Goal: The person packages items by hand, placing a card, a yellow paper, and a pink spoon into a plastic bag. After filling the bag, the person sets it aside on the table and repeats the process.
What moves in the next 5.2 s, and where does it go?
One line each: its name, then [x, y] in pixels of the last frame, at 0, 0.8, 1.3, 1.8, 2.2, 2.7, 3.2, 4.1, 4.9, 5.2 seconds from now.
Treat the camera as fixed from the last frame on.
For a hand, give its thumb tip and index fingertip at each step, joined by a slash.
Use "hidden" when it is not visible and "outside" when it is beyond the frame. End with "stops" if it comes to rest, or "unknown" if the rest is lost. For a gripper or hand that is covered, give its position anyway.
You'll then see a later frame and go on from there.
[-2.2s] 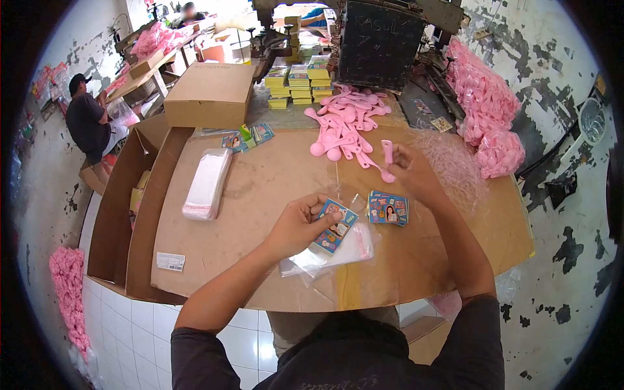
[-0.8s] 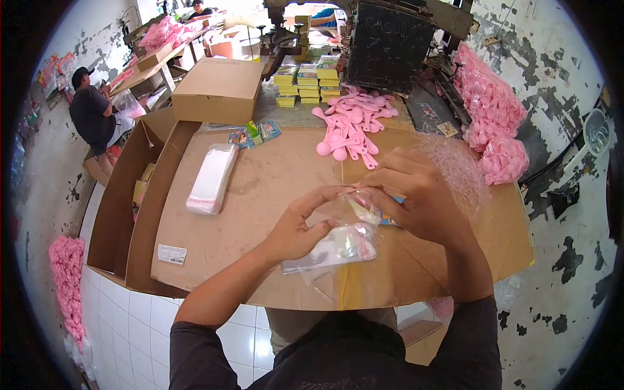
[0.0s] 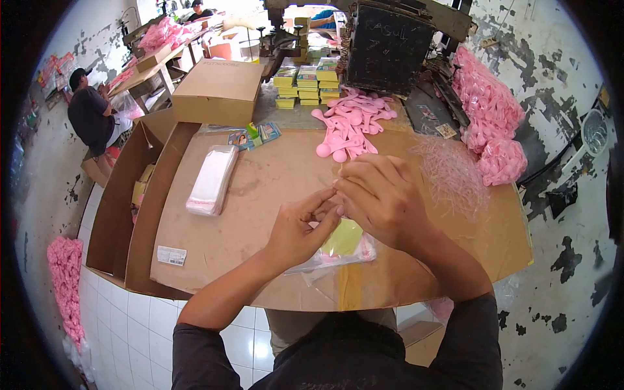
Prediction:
blue picture card with yellow back: [342, 239] [342, 235] [348, 231] [353, 227] [355, 229] [353, 213] [157, 124] hidden hidden hidden
clear plastic bag: [342, 236] [342, 230] [348, 230] [353, 229] [356, 231] [354, 216] [158, 121] hidden hidden hidden
pink plastic spoon: hidden hidden [343, 253] [347, 253] [349, 254] [352, 239] [170, 99] hidden hidden hidden
blue picture card with yellow back: [392, 212] [392, 212] [392, 212] [392, 212] [392, 212] [392, 212] [392, 212] [395, 206] [378, 211] [362, 229]
left hand: [337, 212]/[337, 189] [336, 204]/[340, 185] [335, 201]/[343, 194] [339, 210]/[344, 203] [339, 212]/[345, 205] [336, 199]/[343, 187] [193, 141]/[208, 125] [334, 219]/[334, 214] [349, 225]/[352, 215] [352, 232]/[356, 218]
right hand: [351, 203]/[346, 187] [467, 162]/[465, 153] [365, 222]/[357, 201] [370, 207]/[362, 204] [374, 209]/[367, 206] [369, 217]/[360, 197] [403, 194]/[398, 176] [404, 195]/[401, 187] [383, 208]/[379, 198] [369, 222]/[363, 208]

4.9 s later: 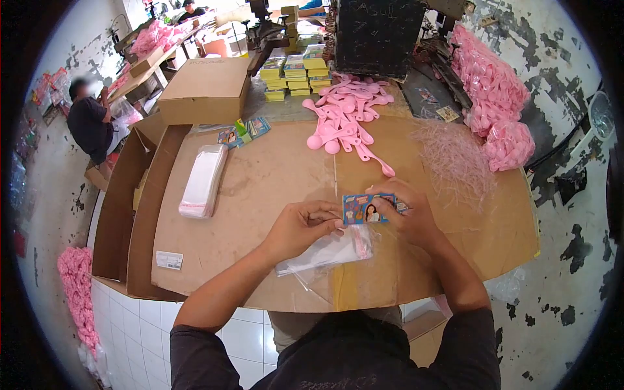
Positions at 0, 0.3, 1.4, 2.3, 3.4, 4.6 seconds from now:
blue picture card with yellow back: [369, 209] [351, 229] [325, 229] [317, 239] [322, 249] [332, 233]
clear plastic bag: [322, 244] [323, 247] [322, 232] [319, 238] [321, 245] [333, 231]
pink plastic spoon: [378, 162] [378, 162] [356, 178] [313, 247] hidden [331, 256]
left hand: [340, 223]/[344, 212] [344, 230]/[348, 215] [333, 215]/[337, 199] [326, 209]/[336, 202] [325, 215]/[328, 191] [324, 204]/[332, 197]
right hand: [376, 204]/[371, 193] [360, 220]/[353, 204] [358, 179]/[354, 156] [347, 191]/[332, 177] [333, 201]/[328, 183] [376, 206]/[369, 185]

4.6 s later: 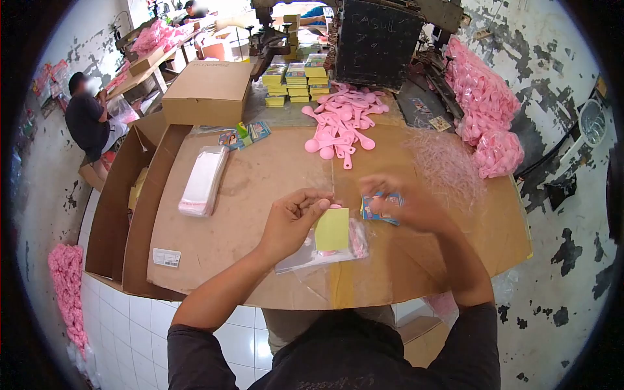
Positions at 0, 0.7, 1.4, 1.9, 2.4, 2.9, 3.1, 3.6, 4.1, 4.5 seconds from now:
blue picture card with yellow back: [332, 229] [341, 220] [341, 225] [336, 208] [134, 155] hidden hidden hidden hidden hidden
clear plastic bag: [332, 229] [341, 222] [341, 227] [336, 211] [134, 155] hidden hidden hidden hidden hidden
blue picture card with yellow back: [381, 207] [381, 207] [381, 207] [381, 207] [381, 207] [385, 196] [375, 198] [355, 228] [353, 241] [358, 213]
clear plastic bag: hidden hidden hidden hidden [318, 247] [321, 241] [320, 241] [317, 238] [300, 212] [306, 211]
left hand: [325, 203]/[332, 196] [321, 207]/[326, 200] [324, 208]/[327, 200] [327, 203]/[329, 188] [262, 161]/[259, 146] [326, 225]/[327, 218] [324, 221]/[325, 216] [320, 222]/[320, 214] [298, 188]/[297, 169] [303, 190]/[315, 188]
right hand: [373, 205]/[367, 186] [357, 198]/[349, 195] [359, 204]/[350, 197] [352, 211]/[341, 195] [393, 197]/[393, 183] [395, 187]/[396, 183] [389, 198]/[388, 196] [369, 226]/[367, 222] [358, 235]/[352, 230] [364, 213]/[362, 209]

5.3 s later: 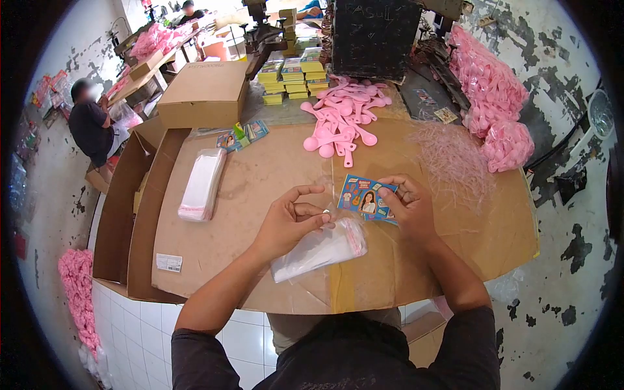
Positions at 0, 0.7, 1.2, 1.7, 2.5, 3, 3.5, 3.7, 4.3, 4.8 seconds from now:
blue picture card with yellow back: [367, 197] [342, 231] [323, 220] [305, 219] [307, 225] [309, 233] [314, 241] [313, 239] [314, 243] [315, 247]
clear plastic bag: [312, 234] [314, 248] [310, 241] [300, 224] [303, 228] [304, 233] [308, 242] [310, 240] [309, 228] [306, 247]
pink plastic spoon: hidden hidden hidden hidden hidden [336, 167] [332, 184] [320, 211] hidden hidden
pile of pink plastic spoons: [343, 118] [343, 118] [343, 118] [338, 121] [336, 152] [333, 143] stops
left hand: [327, 217]/[323, 191] [339, 234]/[339, 207] [329, 223]/[328, 194] [315, 205]/[311, 182] [311, 201]/[315, 189] [314, 204]/[316, 187] [320, 208]/[329, 201] [316, 205]/[325, 201] [315, 220]/[316, 189] [315, 219]/[318, 193]
right hand: [381, 191]/[378, 183] [355, 225]/[350, 212] [347, 217]/[343, 205] [332, 111]/[339, 95] [330, 140]/[328, 135] [335, 164]/[329, 126] [336, 178]/[338, 148] [336, 191]/[330, 164] [339, 201]/[336, 196] [327, 193]/[322, 179]

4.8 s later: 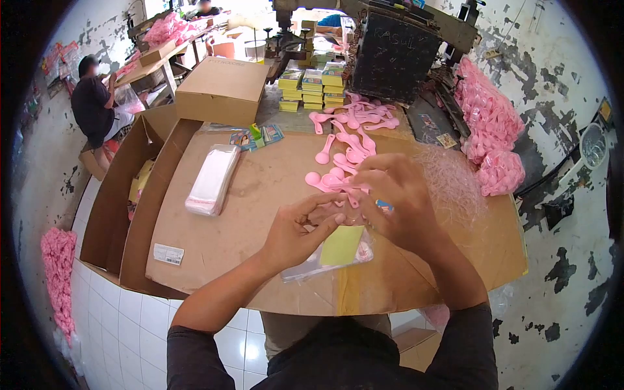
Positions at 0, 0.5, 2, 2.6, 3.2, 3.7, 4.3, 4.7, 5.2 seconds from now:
blue picture card with yellow back: [341, 245] [339, 249] [351, 237] [354, 238] [351, 219] [143, 166] hidden hidden hidden
clear plastic bag: [341, 241] [340, 244] [351, 236] [354, 239] [351, 220] [143, 166] hidden hidden hidden
blue picture card with yellow back: [392, 217] [392, 217] [392, 217] [392, 217] [392, 217] [392, 217] [387, 212] [370, 221] [370, 223]
clear plastic bag: hidden hidden hidden hidden hidden [326, 252] [331, 247] [331, 238] [329, 248]
left hand: [340, 220]/[343, 196] [342, 228]/[344, 198] [338, 212]/[345, 204] [340, 215]/[346, 208] [338, 222]/[339, 212] [307, 187]/[300, 169] [332, 226]/[329, 219] [340, 221]/[340, 203] [344, 223]/[343, 201]
right hand: [359, 196]/[358, 182] [370, 183]/[374, 172] [370, 212]/[363, 207] [373, 218]/[366, 211] [372, 219]/[363, 203] [395, 217]/[394, 203] [393, 210]/[392, 201] [382, 220]/[376, 210] [381, 221]/[373, 205]

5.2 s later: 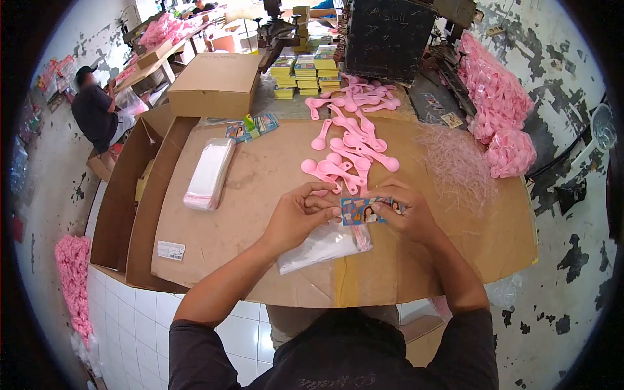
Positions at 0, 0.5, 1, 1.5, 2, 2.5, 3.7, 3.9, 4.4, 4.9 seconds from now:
blue picture card with yellow back: [366, 211] [331, 231] [327, 225] [326, 220] [329, 235] hidden [329, 232] [330, 234] [324, 219] [334, 219]
clear plastic bag: [320, 239] [323, 239] [324, 229] [320, 229] [324, 239] [333, 217] [325, 233] [327, 234] [320, 215] [334, 220]
pink plastic spoon: [380, 159] [376, 166] [372, 173] [366, 182] [325, 236] hidden hidden hidden hidden [327, 247]
left hand: [338, 212]/[336, 189] [337, 215]/[337, 193] [333, 209]/[337, 199] [331, 204]/[336, 189] [335, 212]/[342, 199] [324, 212]/[332, 183] [326, 207]/[328, 183] [334, 209]/[333, 184] [315, 189]/[319, 172] [320, 189]/[325, 177]
right hand: [377, 209]/[369, 191] [358, 228]/[351, 213] [379, 143]/[382, 135] [400, 163]/[391, 158] [358, 205]/[348, 197] [352, 194]/[352, 187] [336, 196]/[326, 178] [339, 178]/[337, 165] [477, 155]/[476, 134] [347, 206]/[338, 190]

